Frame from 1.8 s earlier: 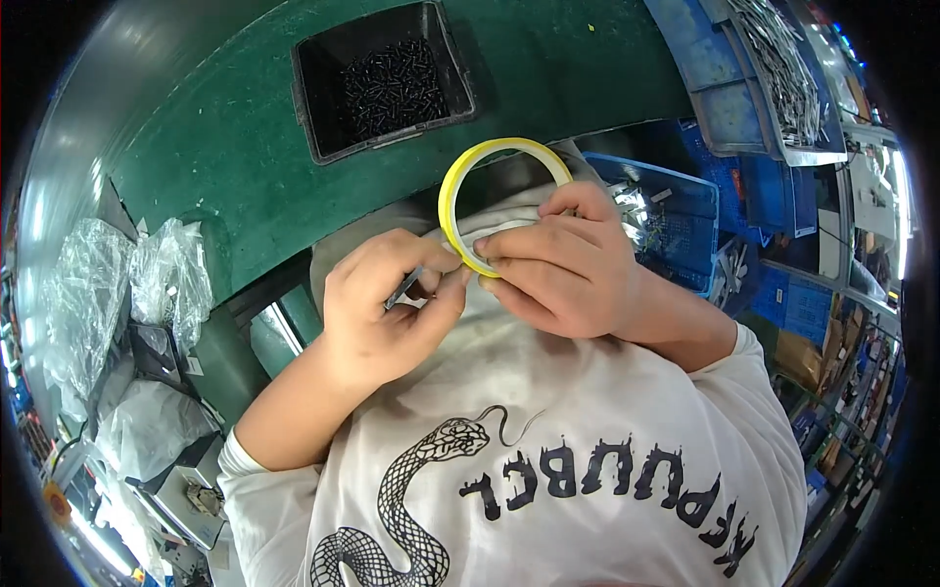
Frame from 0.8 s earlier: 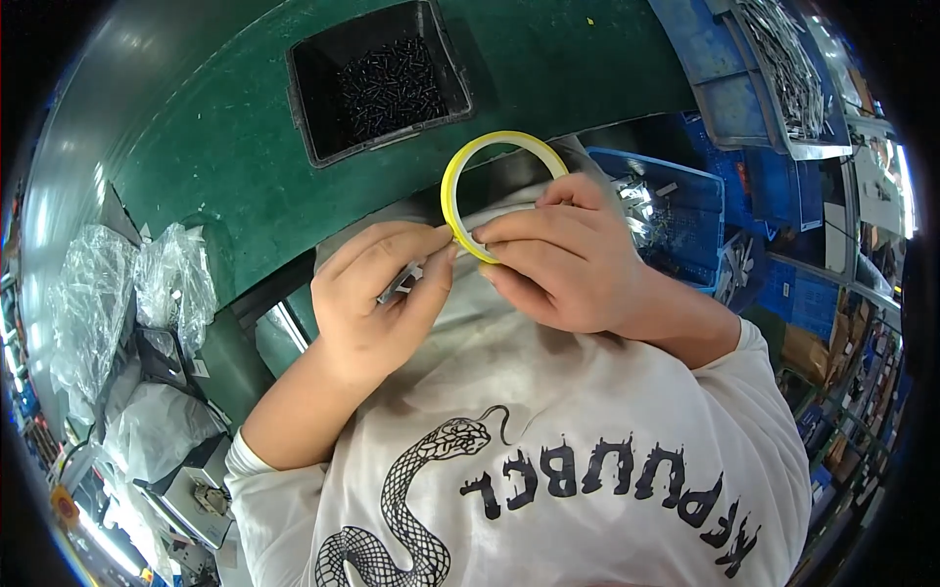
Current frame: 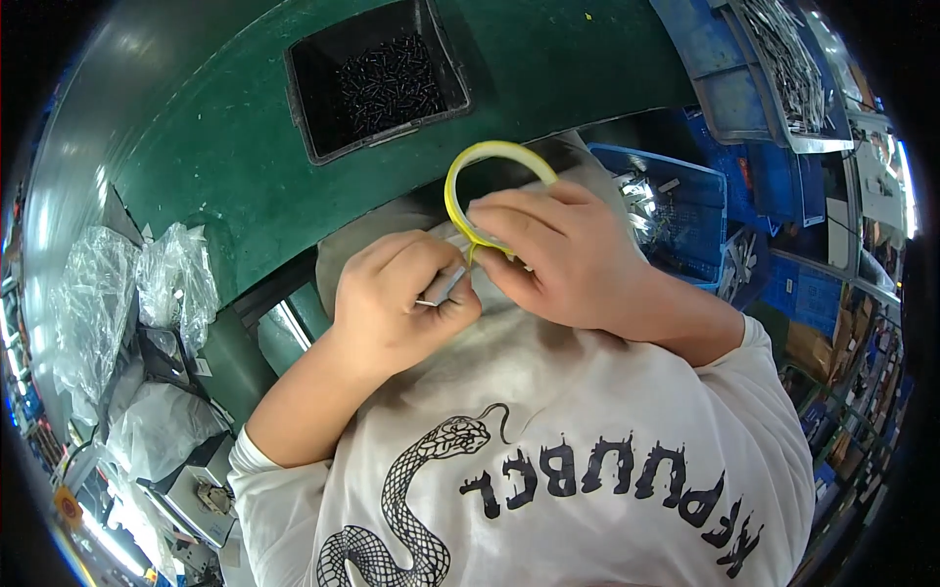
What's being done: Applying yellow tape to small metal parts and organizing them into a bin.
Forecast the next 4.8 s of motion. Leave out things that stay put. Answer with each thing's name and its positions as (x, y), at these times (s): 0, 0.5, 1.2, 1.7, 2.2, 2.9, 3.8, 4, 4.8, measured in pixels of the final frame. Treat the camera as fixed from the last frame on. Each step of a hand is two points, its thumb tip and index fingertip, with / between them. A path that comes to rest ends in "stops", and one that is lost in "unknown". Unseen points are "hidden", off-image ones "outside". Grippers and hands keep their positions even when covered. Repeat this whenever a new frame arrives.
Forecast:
yellow tape roll: (504, 201) (502, 227) (510, 231) (509, 230) (507, 236) (499, 213) (527, 200) (522, 198) hidden
flat metal strip with holes: (436, 292) (415, 243) (445, 241) (444, 242) (445, 256) (411, 219) (409, 204) (412, 205) (418, 219)
left hand: (453, 277)/(448, 262) (431, 247)/(432, 224) (456, 249)/(454, 252) (455, 254)/(449, 254) (460, 267)/(435, 249) (421, 223)/(406, 188) (410, 203)/(409, 186) (411, 204)/(413, 187) (435, 231)/(404, 192)
right hand: (490, 260)/(475, 233) (495, 243)/(490, 235) (484, 242)/(483, 235) (484, 239)/(483, 235) (471, 247)/(470, 227) (490, 259)/(460, 202) (511, 238)/(468, 206) stops

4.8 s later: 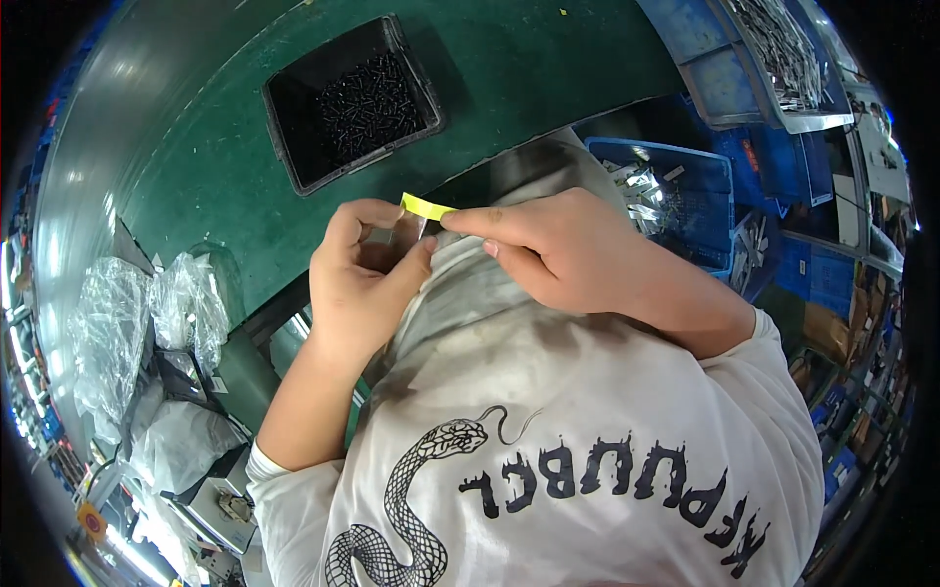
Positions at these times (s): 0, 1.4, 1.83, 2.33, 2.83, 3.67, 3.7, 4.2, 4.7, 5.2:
yellow tape roll: hidden (497, 215) (533, 97) (526, 68) (499, 47) (534, 65) stops
flat metal strip with holes: (408, 235) (405, 296) (384, 206) (376, 171) (358, 158) (513, 222) (520, 220) (676, 203) hidden hidden
left hand: (425, 244)/(393, 210) (394, 226)/(398, 216) (378, 84)/(365, 85) (371, 65)/(349, 67) (345, 49)/(333, 59) (570, 211)/(582, 155) (580, 216)/(584, 150) (442, 265)/(428, 190) (440, 277)/(429, 241) (412, 259)/(396, 220)
right hand: (501, 246)/(457, 221) (513, 248)/(452, 231) (498, 97)/(450, 93) (472, 63)/(429, 64) (481, 55)/(437, 47) (520, 301)/(482, 245) (523, 289)/(487, 236) (672, 222)/(672, 205) (733, 69)/(734, 53) (694, 105)/(674, 90)

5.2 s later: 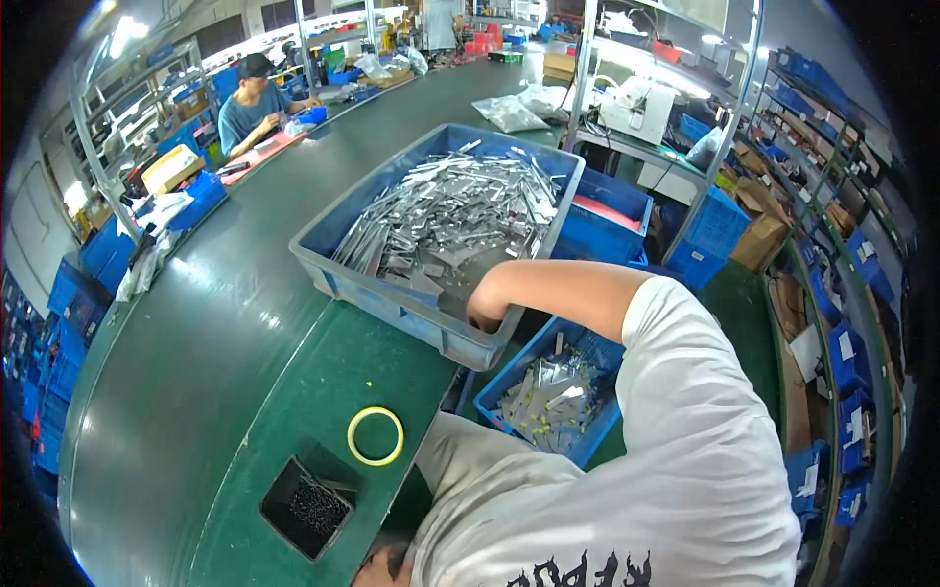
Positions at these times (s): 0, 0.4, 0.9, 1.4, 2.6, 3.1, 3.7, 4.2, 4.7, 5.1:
yellow tape roll: (376, 436) (376, 436) (376, 436) (376, 436) (381, 429) (397, 516) stops
flat metal strip with holes: hidden hidden hidden hidden (371, 557) (380, 566) (398, 570) (405, 570) stops
left hand: (409, 563)/(386, 546) (410, 562)/(392, 548) (408, 561)/(396, 548) (412, 561)/(387, 547) (380, 554)/(378, 559) (409, 554)/(396, 553) (408, 558)/(394, 555) (414, 560)/(399, 560) (412, 562)/(396, 558) (407, 562)/(393, 554)
right hand: (487, 340)/(475, 336) (477, 322)/(466, 324) (465, 339)/(464, 340) (459, 294)/(458, 294) (389, 452)/(382, 440) (434, 534)/(418, 534) (433, 543)/(420, 542) stops

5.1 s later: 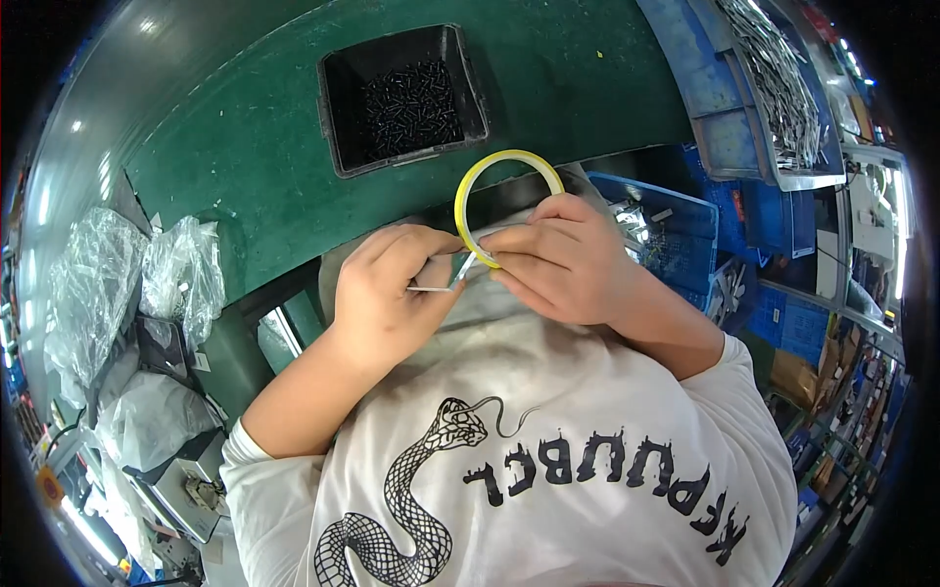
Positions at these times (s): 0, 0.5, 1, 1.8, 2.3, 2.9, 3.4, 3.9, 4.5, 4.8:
yellow tape roll: (510, 210) (502, 210) (495, 218) (509, 246) (527, 239) (531, 238) (533, 238) (532, 230) (519, 215) (520, 212)
flat metal strip with holes: (441, 283) (449, 270) (447, 275) (434, 250) (466, 232) (466, 239) (467, 240) (460, 250) (460, 226) (459, 229)
left hand: (450, 268)/(452, 245) (449, 268)/(446, 247) (457, 275)/(446, 256) (456, 268)/(452, 250) (456, 244)/(458, 249) (459, 251)/(459, 249) (458, 254)/(455, 247) (472, 275)/(454, 246) (462, 247)/(457, 233) (454, 243)/(466, 245)
right hand: (505, 272)/(502, 258) (503, 273)/(494, 260) (500, 281)/(491, 267) (506, 259)/(495, 250) (504, 235)/(509, 226) (506, 231)/(513, 228) (505, 235)/(513, 229) (496, 238)/(506, 228) (530, 251)/(508, 222) (536, 243)/(510, 212)

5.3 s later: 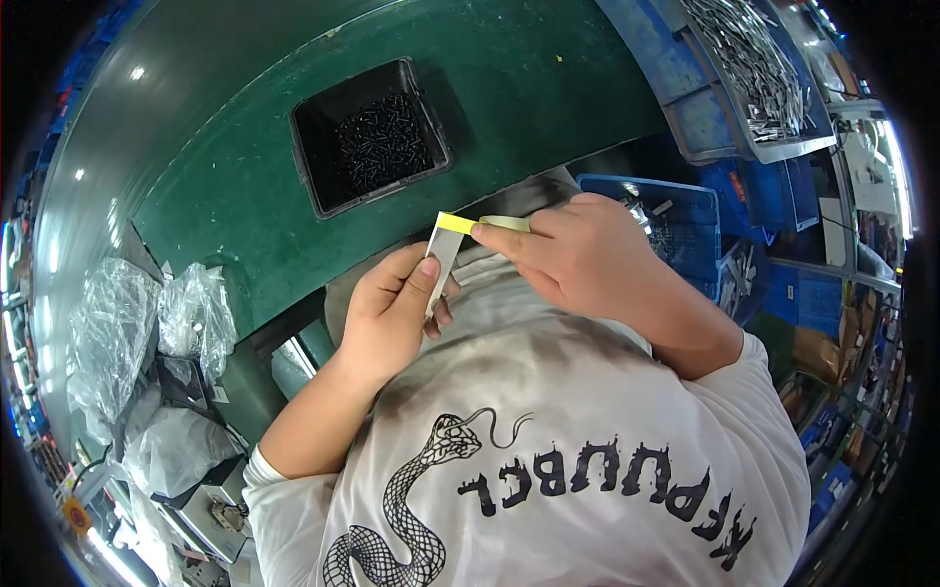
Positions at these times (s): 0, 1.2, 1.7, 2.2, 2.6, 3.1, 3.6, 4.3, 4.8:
yellow tape roll: (508, 226) (530, 225) (556, 209) (552, 198) (538, 157) hidden hidden hidden (522, 116)
flat metal strip with holes: (441, 261) (436, 254) (436, 288) (448, 280) (428, 266) (401, 205) (404, 203) (401, 194) (348, 258)
left hand: (429, 260)/(453, 261) (437, 284)/(439, 222) (429, 281)/(443, 219) (447, 244)/(451, 228) (433, 184)/(441, 197) (384, 98)/(390, 126) (386, 103)/(392, 128) (380, 99)/(384, 125) (265, 164)/(293, 168)
right hand: (518, 254)/(481, 230) (509, 275)/(469, 239) (538, 255)/(498, 223) (535, 240)/(489, 214) (522, 209)/(478, 191) (467, 108)/(445, 104) (462, 109)/(445, 110) (469, 120)/(443, 114) (520, 175)/(490, 163)

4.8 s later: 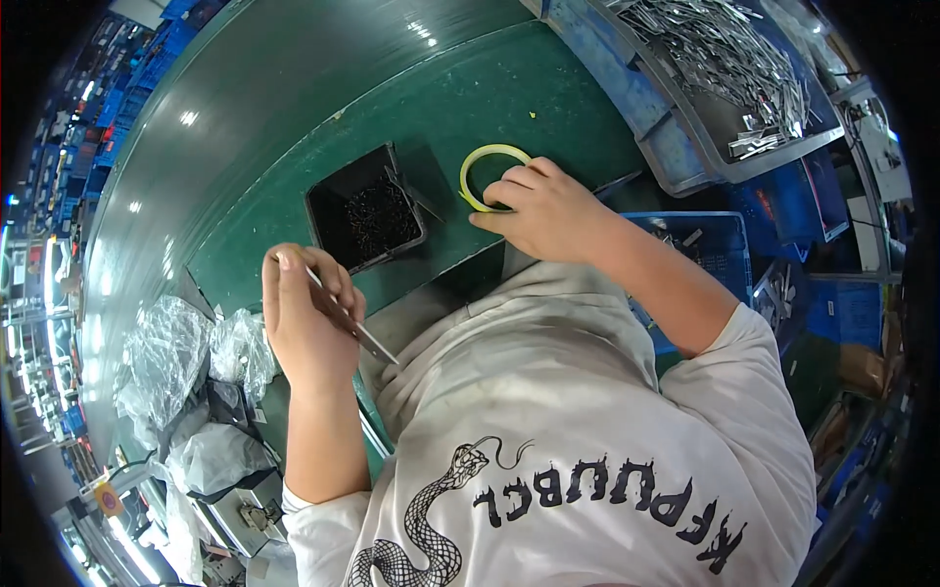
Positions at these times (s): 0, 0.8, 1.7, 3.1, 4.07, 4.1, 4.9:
flat metal strip with holes: (347, 314) (470, 321) (467, 318) hidden hidden hidden hidden
flat metal strip with holes: hidden hidden hidden hidden (577, 47) (525, 118) (423, 293)
left hand: (282, 247)/(304, 248) (399, 283)/(508, 262) (454, 292)/(479, 285) (457, 328)/(446, 312) (445, 316)/(450, 295) (443, 321)/(442, 284) (431, 287)/(439, 293)
right hand: (509, 230)/(481, 223) (483, 367)/(486, 360) (473, 359)/(481, 339) (632, 91)/(638, 92) (695, 64)/(692, 69) (653, 107)/(653, 110) (512, 224)/(511, 208)

